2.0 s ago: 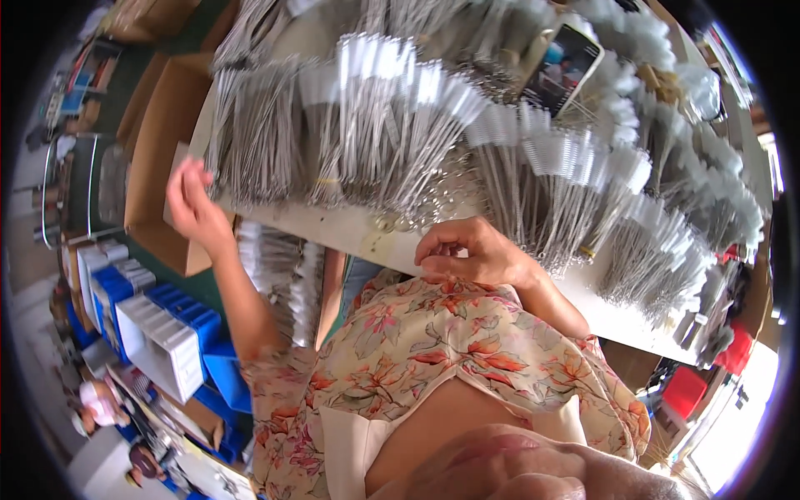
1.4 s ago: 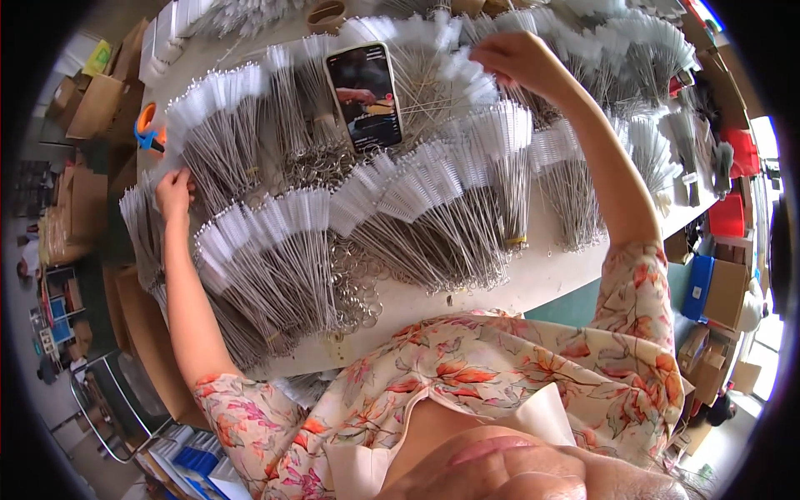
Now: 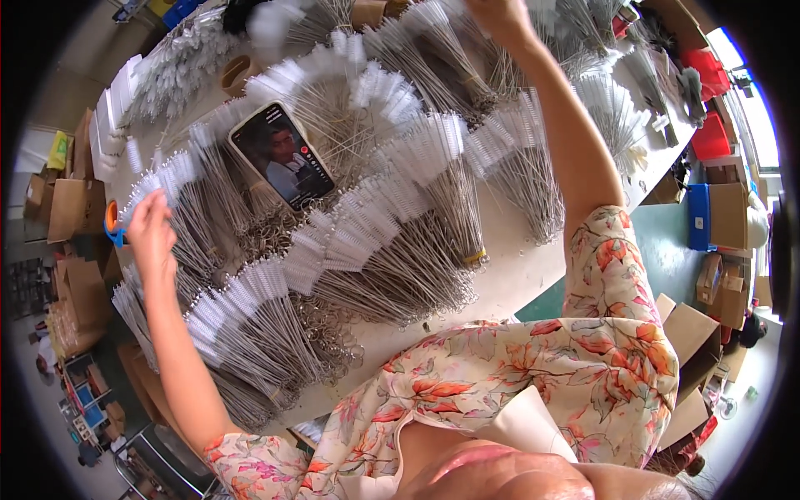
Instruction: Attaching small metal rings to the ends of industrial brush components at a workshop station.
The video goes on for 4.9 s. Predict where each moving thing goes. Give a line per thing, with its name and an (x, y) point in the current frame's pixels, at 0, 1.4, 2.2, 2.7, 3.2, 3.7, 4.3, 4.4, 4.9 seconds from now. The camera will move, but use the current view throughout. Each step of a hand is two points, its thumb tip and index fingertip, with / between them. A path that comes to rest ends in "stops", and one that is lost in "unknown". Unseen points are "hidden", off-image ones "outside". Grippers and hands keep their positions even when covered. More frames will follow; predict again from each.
first bunch of white-bristled wire brushes: hidden (472, 364) (498, 347) (544, 278) (506, 334) (438, 358) (433, 376) (447, 363) (414, 388)
small metal split ring: hidden hidden hidden hidden hidden (394, 365) (387, 373) (386, 374) (370, 388)
left hand: (161, 195)/(161, 190) (473, 327)/(471, 320) (480, 355)/(479, 352) (337, 312)/(328, 314) (335, 312)/(328, 314) (381, 359)/(377, 361) (387, 370)/(379, 363) (375, 375)/(374, 363) (370, 390)/(354, 379)
right hand: outside/(476, 0) (478, 253)/(451, 266) (481, 342)/(485, 346) (488, 300)/(490, 298) (455, 341)/(449, 338) (409, 367)/(406, 363) (404, 391)/(398, 384) (410, 388)/(399, 389) (396, 394)/(390, 387)

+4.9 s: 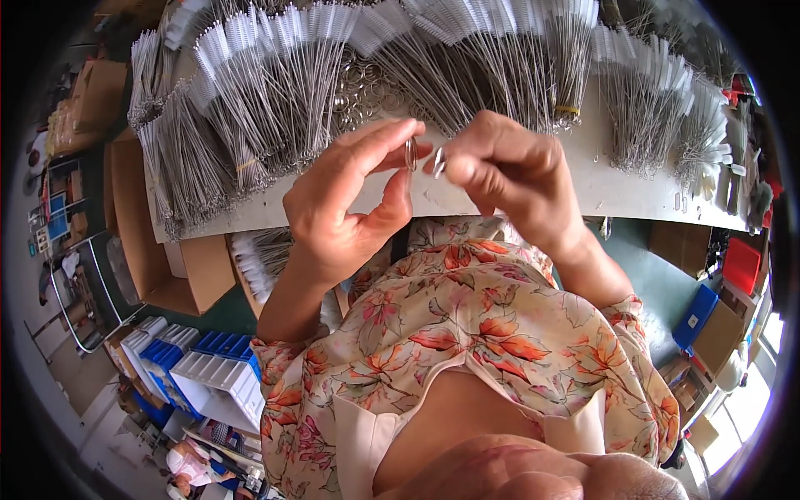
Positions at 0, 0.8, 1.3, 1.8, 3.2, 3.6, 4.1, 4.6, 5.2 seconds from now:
first bunch of white-bristled wire brushes: (481, 177) (507, 184) (443, 154) (442, 171) (444, 179) (439, 191) (411, 162) (471, 179) (471, 179)
small metal split ring: (410, 154) (405, 161) (406, 134) (411, 152) (397, 137) (397, 142) (355, 131) (380, 188) (380, 188)
left hand: (403, 166)/(403, 116) (400, 176)/(400, 134) (395, 144)/(393, 106) (399, 165)/(405, 131) (393, 152)/(391, 121) (382, 155)/(390, 122) (343, 145)/(347, 116) (337, 67)/(319, 63) (312, 65)/(299, 59)
right hand: (451, 173)/(442, 166) (428, 202)/(427, 185) (427, 141)/(420, 146) (426, 156)/(425, 167) (414, 150)/(410, 139) (423, 170)/(419, 162) (417, 173)/(409, 150) (415, 114)/(406, 103) (449, 49)/(436, 32)

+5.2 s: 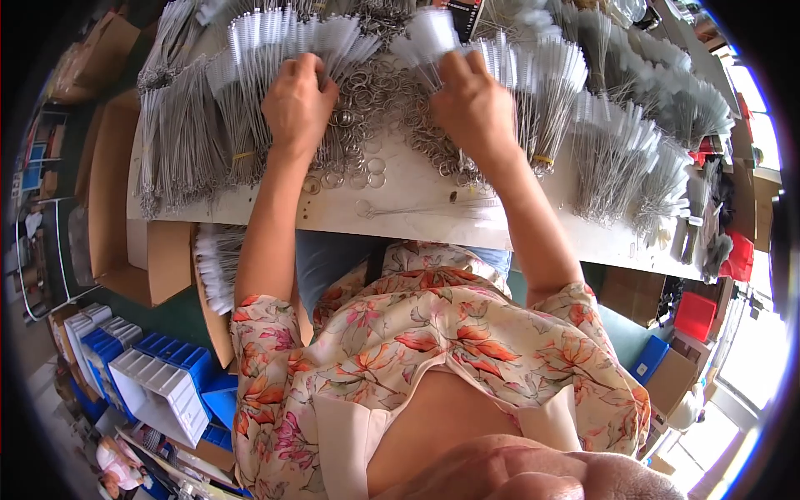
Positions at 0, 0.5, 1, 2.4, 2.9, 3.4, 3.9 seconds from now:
second bunch of white-bristled wire brushes: hidden hidden hidden hidden (703, 182) (564, 90) (477, 216)
left hand: (326, 78)/(318, 69) (343, 59)/(328, 65) (219, 39)/(217, 37) (153, 142)/(154, 147) (138, 116)/(141, 103) (471, 119)/(470, 112) (502, 166)/(521, 153)
right hand: (452, 92)/(445, 74) (541, 98)/(533, 85) (561, 83)/(586, 47) (671, 209)/(669, 218) (715, 177)/(708, 171) (524, 102)/(492, 72) (538, 113)/(515, 103)

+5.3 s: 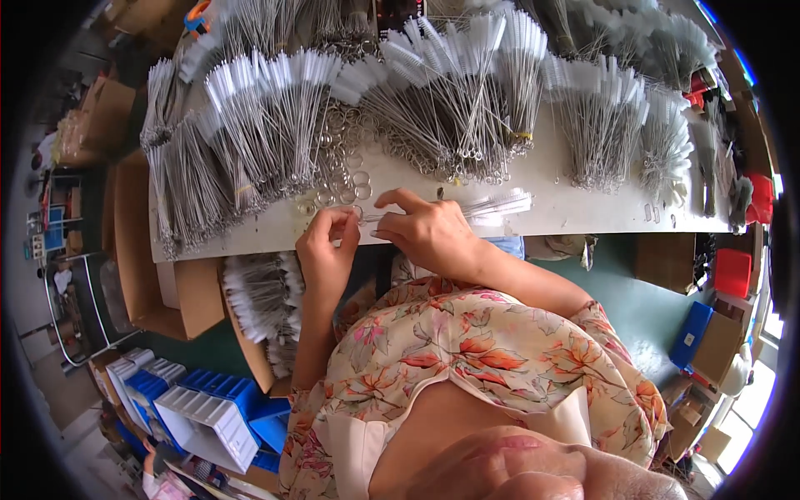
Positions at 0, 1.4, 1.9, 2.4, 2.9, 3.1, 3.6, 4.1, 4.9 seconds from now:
first bunch of white-bristled wire brushes: (456, 211) (407, 214) (403, 216) (394, 220) (399, 216) (402, 220) (401, 219) (397, 214) (381, 224)
small metal split ring: (354, 215) (380, 171) (379, 174) (380, 182) (379, 173) (387, 183) (376, 178) (381, 172) (356, 181)
second bunch of white-bristled wire brushes: (475, 210) (408, 186) (408, 188) (403, 214) (419, 211) (404, 220) (403, 218) (403, 214) (389, 221)
left hand: (353, 215)/(349, 216) (372, 178)/(370, 150) (369, 177)/(367, 154) (374, 180)/(370, 160) (373, 178)/(373, 154) (378, 183)/(376, 163) (372, 185)/(370, 161) (376, 177)/(374, 153) (340, 174)/(352, 174)
right hand: (388, 235)/(392, 230) (395, 168)/(393, 172) (394, 174)/(392, 180) (395, 187)/(396, 193) (391, 176)/(389, 175) (399, 185)/(398, 181) (402, 191)/(397, 190) (397, 173)/(396, 171) (385, 193)/(382, 199)

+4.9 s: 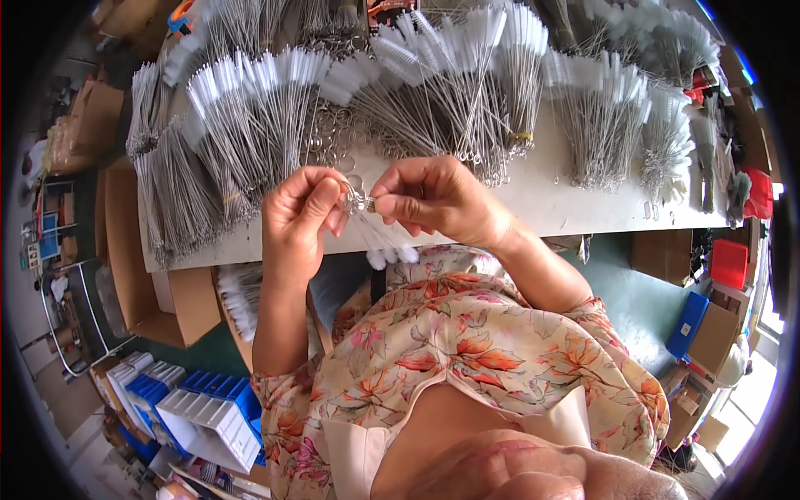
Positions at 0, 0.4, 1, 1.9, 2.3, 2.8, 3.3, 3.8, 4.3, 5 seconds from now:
first bunch of white-bristled wire brushes: (379, 234) (373, 245) (287, 310) hidden hidden hidden hidden hidden hidden hidden
small metal split ring: (351, 191) (338, 216) (254, 272) hidden hidden hidden hidden hidden hidden hidden
second bunch of white-bristled wire brushes: (388, 234) (379, 246) (287, 306) hidden hidden hidden hidden hidden hidden hidden
left hand: (334, 184)/(347, 183) (326, 212)/(337, 208) (234, 279)/(249, 263) (296, 296)/(286, 287) (190, 226)/(203, 202) (181, 74)/(183, 81) (176, 79)/(179, 86) (171, 83)/(175, 89) (145, 88)/(150, 90) (296, 4)/(277, 16)
right hand: (383, 204)/(379, 209) (365, 226)/(363, 230) (292, 283)/(286, 266) (338, 255)/(343, 257) (381, 224)/(378, 219) outside (493, 17)/outside outside outside outside

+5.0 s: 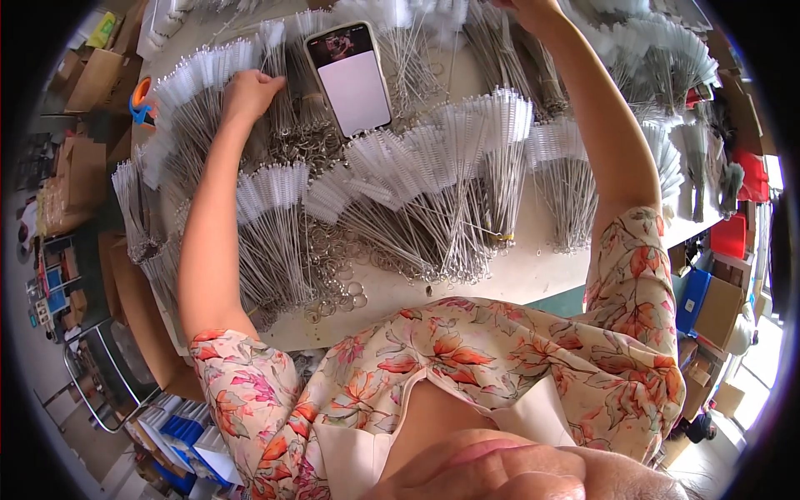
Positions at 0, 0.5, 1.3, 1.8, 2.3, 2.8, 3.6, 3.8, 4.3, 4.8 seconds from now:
third bunch of white-bristled wire brushes: (443, 43) (436, 25) (511, 48) (583, 63) (629, 64) (683, 82) (405, 330) (393, 311) (432, 361) (529, 303)
single white-bristled wire brush: hidden (268, 76) (167, 159) (183, 236) (200, 269) (233, 243) hidden hidden hidden hidden
left hand: (284, 78)/(268, 86) (267, 80)/(266, 90) (191, 171)/(195, 139) (216, 262)/(213, 227) (216, 290)/(235, 282) (281, 281)/(299, 259) (397, 306)/(399, 303) (353, 378)/(236, 320) (418, 368)/(408, 360) (358, 247)/(353, 244)
right hand: outside (386, 60)/(347, 56) (501, 36)/(510, 32) (574, 8)/(573, 21) (608, 55)/(622, 55) (695, 83)/(664, 68) (427, 240)/(397, 241) (415, 318)/(405, 317) (421, 350)/(420, 350) (467, 295)/(469, 293)

